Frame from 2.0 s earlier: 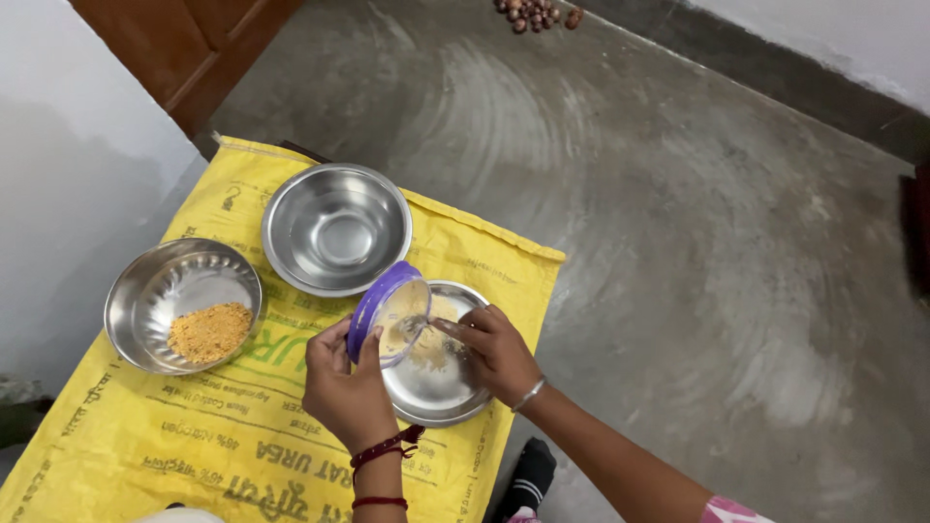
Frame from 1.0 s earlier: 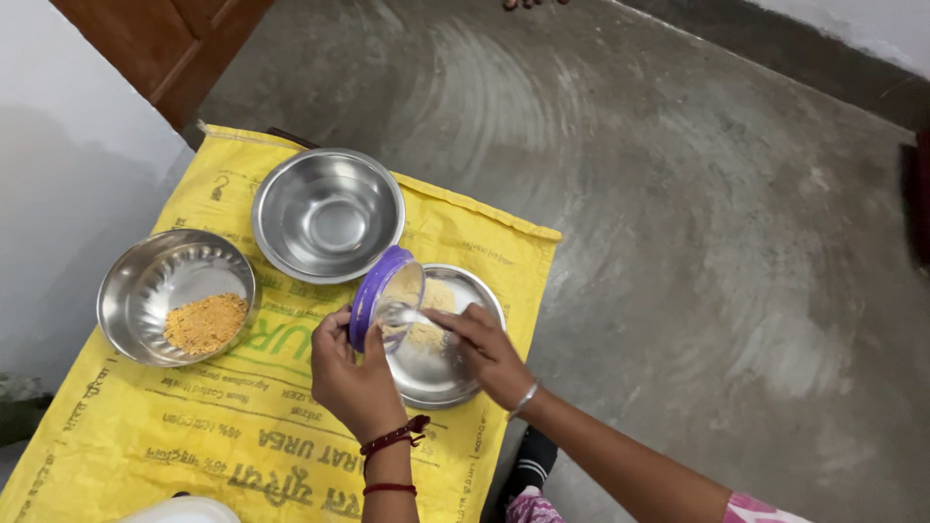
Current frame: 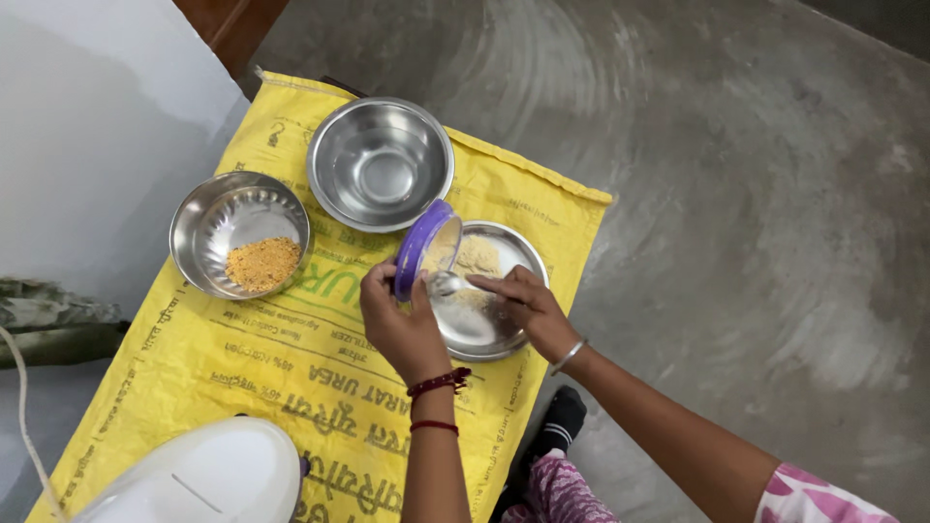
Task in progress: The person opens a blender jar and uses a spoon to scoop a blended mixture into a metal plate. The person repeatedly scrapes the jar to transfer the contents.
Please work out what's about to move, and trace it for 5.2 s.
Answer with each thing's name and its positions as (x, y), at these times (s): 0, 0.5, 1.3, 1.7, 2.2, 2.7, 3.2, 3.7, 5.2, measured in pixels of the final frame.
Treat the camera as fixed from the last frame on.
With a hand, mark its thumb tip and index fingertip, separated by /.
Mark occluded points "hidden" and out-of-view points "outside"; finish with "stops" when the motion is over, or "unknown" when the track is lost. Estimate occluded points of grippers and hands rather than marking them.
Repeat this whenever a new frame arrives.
metal spoon: (464, 283) (466, 272) (485, 279) (467, 266) (466, 265) (459, 264) (462, 257) (456, 265) (472, 266)
right hand: (504, 307)/(477, 279) (503, 294)/(480, 269) (521, 299)/(492, 274) (511, 291)/(479, 264) (507, 295)/(478, 267) (496, 288)/(472, 262) (499, 290)/(473, 261) (491, 286)/(468, 264) (486, 283)/(472, 263)

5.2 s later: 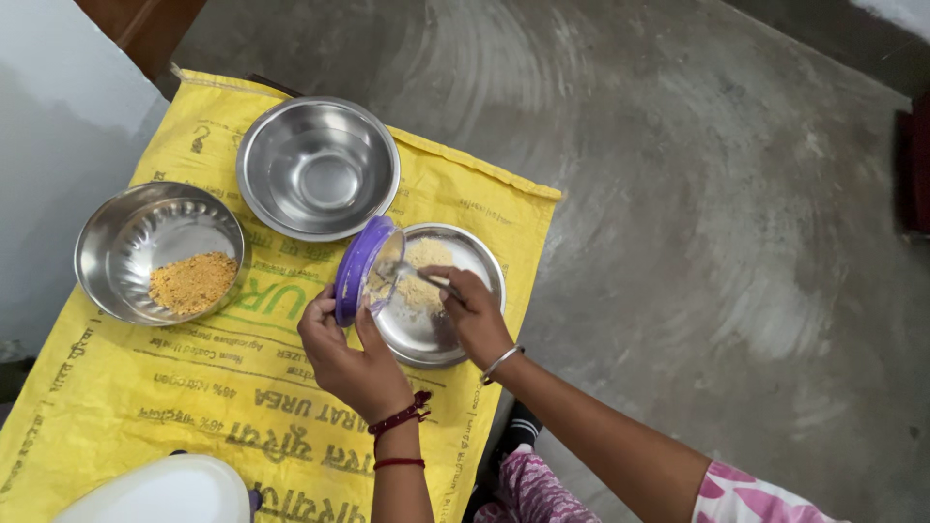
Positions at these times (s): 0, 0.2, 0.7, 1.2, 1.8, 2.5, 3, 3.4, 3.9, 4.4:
metal spoon: (426, 278) (413, 316) (422, 307) (427, 293) (431, 290) (412, 264) (429, 256) (421, 268) (422, 262) (414, 249)
left hand: (361, 303)/(336, 299) (360, 300)/(335, 298) (359, 301)/(334, 300) (367, 293)/(333, 286) (365, 293)/(333, 287) (359, 310)/(333, 306) (357, 305)/(329, 311) (345, 304)/(320, 311) (344, 300)/(321, 303) (344, 300)/(319, 300)
right hand: (441, 295)/(426, 274) (435, 333)/(420, 312) (445, 324)/(430, 305) (459, 307)/(437, 287) (461, 303)/(438, 287) (454, 286)/(425, 266) (451, 281)/(433, 257) (445, 289)/(425, 268) (439, 281)/(422, 265) (438, 274)/(417, 253)

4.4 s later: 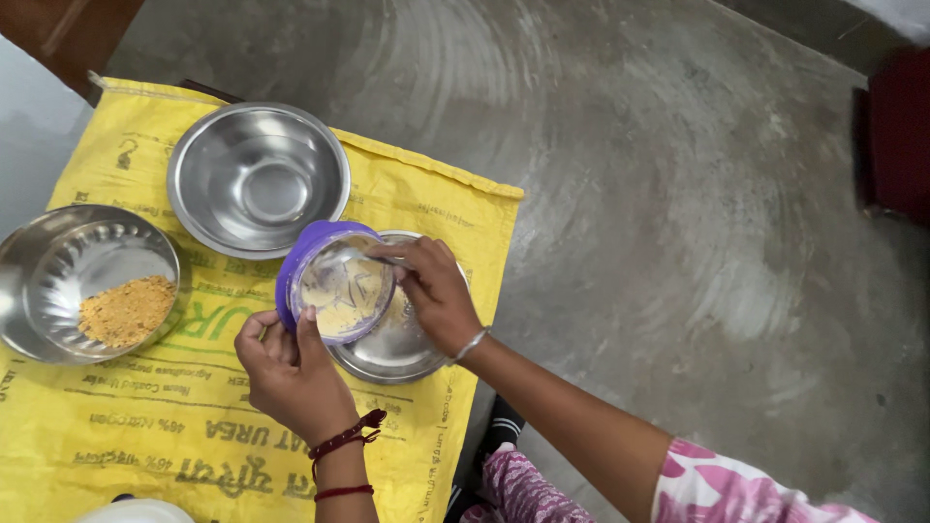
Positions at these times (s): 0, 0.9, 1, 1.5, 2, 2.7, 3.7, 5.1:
metal spoon: (376, 256) (367, 260) (366, 295) (362, 310) (383, 261) (355, 266) (375, 266) (405, 279)
left hand: (304, 313)/(276, 315) (310, 311)/(282, 315) (316, 311)/(284, 313) (299, 321)/(277, 317) (310, 315)/(285, 287) (310, 316)/(287, 290) (307, 317)/(288, 287) (303, 317)/(278, 319)
right hand: (403, 281)/(380, 260) (398, 276)/(379, 264) (394, 292)/(379, 280) (393, 307)/(372, 297) (397, 278)/(385, 264) (377, 276)/(365, 250) (394, 279)/(375, 262) (424, 299)/(409, 276)

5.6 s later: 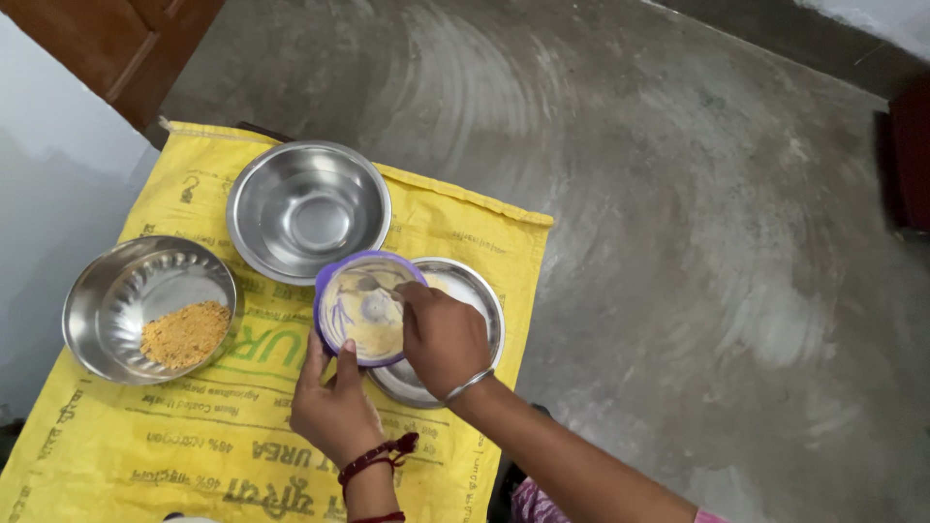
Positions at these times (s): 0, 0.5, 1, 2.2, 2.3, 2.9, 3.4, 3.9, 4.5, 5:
clear blender jar with purple base: (371, 308) (366, 305) (369, 307) (375, 323) (373, 324) (384, 342) (382, 333) (388, 330) (374, 319) (373, 328)
metal spoon: (389, 293) (404, 280) (411, 282) (399, 284) (382, 301) (388, 352) (391, 336) (416, 333) (391, 278) (403, 319)
left hand: (352, 343)/(318, 326) (348, 340)/(310, 326) (347, 343)/(312, 323) (327, 343)/(311, 326) (330, 343)/(314, 325) (339, 361)/(320, 337) (344, 355)/(320, 330) (359, 352)/(331, 324) (357, 356)/(323, 340) (361, 356)/(324, 344)
right hand: (411, 306)/(404, 293) (414, 290)/(419, 296) (426, 295)/(426, 291) (408, 300)/(404, 289) (404, 308)/(395, 303) (429, 357)/(403, 346) (428, 349)/(405, 333) (441, 345)/(419, 335) (427, 308)/(395, 284) (446, 325)/(415, 306)

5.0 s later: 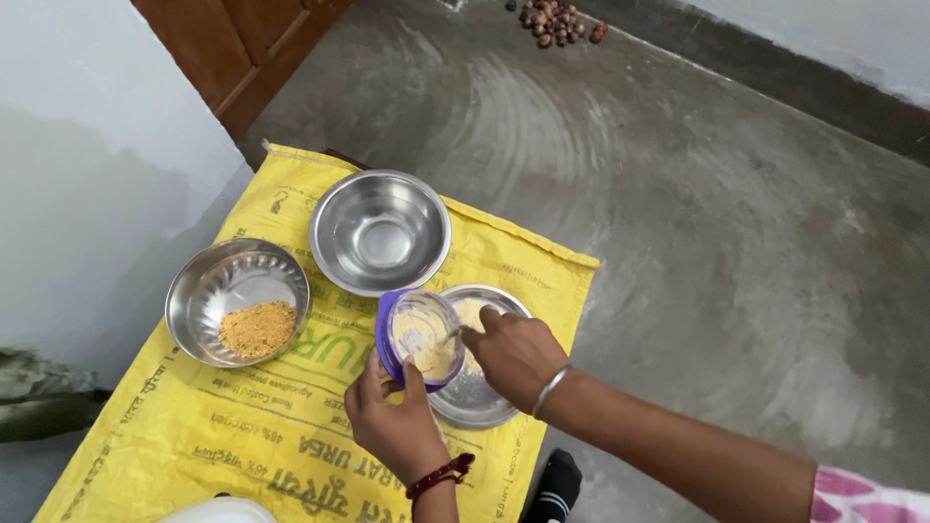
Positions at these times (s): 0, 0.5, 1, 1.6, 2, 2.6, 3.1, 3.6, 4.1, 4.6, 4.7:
clear blender jar with purple base: (421, 340) (426, 338) (420, 335) (413, 334) (411, 333) (429, 330) (429, 332) (434, 339) (444, 298) (426, 289) (420, 286)
metal spoon: (449, 336) (455, 322) (422, 320) (425, 309) (454, 300) (454, 306) (427, 335) (447, 322) (446, 293) (422, 283) (412, 290)
left hand: (407, 365)/(377, 348) (414, 368)/(375, 352) (413, 370)/(373, 350) (411, 369)/(371, 350) (390, 372)/(357, 349) (398, 355)/(377, 335) (395, 350)/(377, 328) (391, 338)/(384, 319) (399, 302)/(387, 286) (386, 303)/(370, 297) (381, 306)/(364, 298)
right hand: (489, 346)/(461, 325) (478, 322)/(475, 325) (447, 330)/(432, 321) (455, 319)/(436, 319) (471, 322)/(462, 304) (474, 322)/(470, 308) (461, 348)/(443, 331) (473, 347)/(455, 328) (469, 302)/(450, 292) (438, 287)/(433, 287) (438, 292)/(427, 291)

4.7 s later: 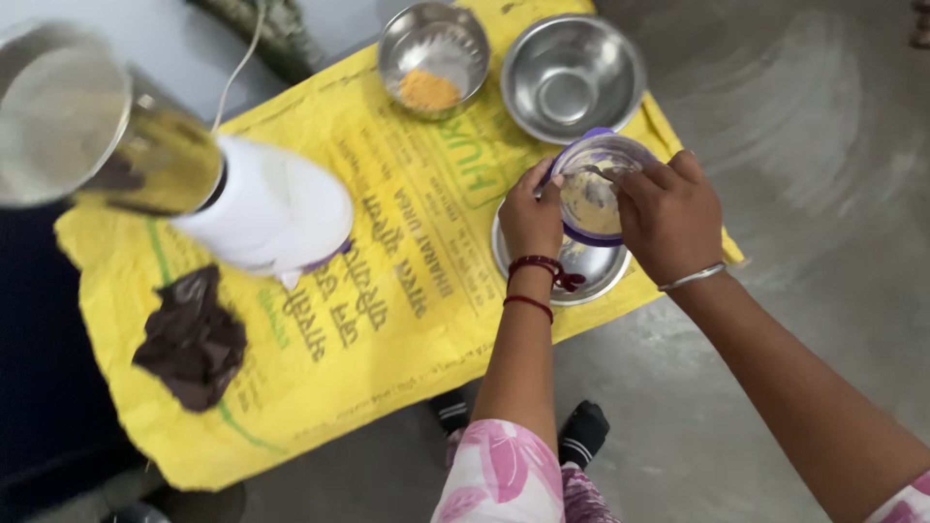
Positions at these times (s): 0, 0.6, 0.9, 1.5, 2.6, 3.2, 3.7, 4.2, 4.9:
clear blender jar with purple base: (602, 187) (598, 175) (585, 186) (578, 188) (554, 221) (542, 243) (570, 261) (582, 266) (579, 209)
metal spoon: (603, 173) (616, 156) (585, 193) (573, 192) (584, 187) (531, 236) (603, 233) (603, 234) (571, 187)
left hand: (558, 177)/(549, 162) (547, 172)/(537, 158) (537, 176)/(528, 159) (531, 186)/(525, 166) (512, 205)/(511, 190) (506, 209)/(510, 195) (531, 238)/(536, 217) (553, 236)/(562, 222) (538, 197)/(543, 177)
right hand: (623, 193)/(614, 184) (644, 174)/(630, 164) (622, 202)/(618, 193) (605, 211)/(599, 204) (597, 196)/(600, 203) (554, 249)/(551, 247) (626, 253)/(630, 261) (619, 254)/(619, 260) (593, 211)/(591, 207)

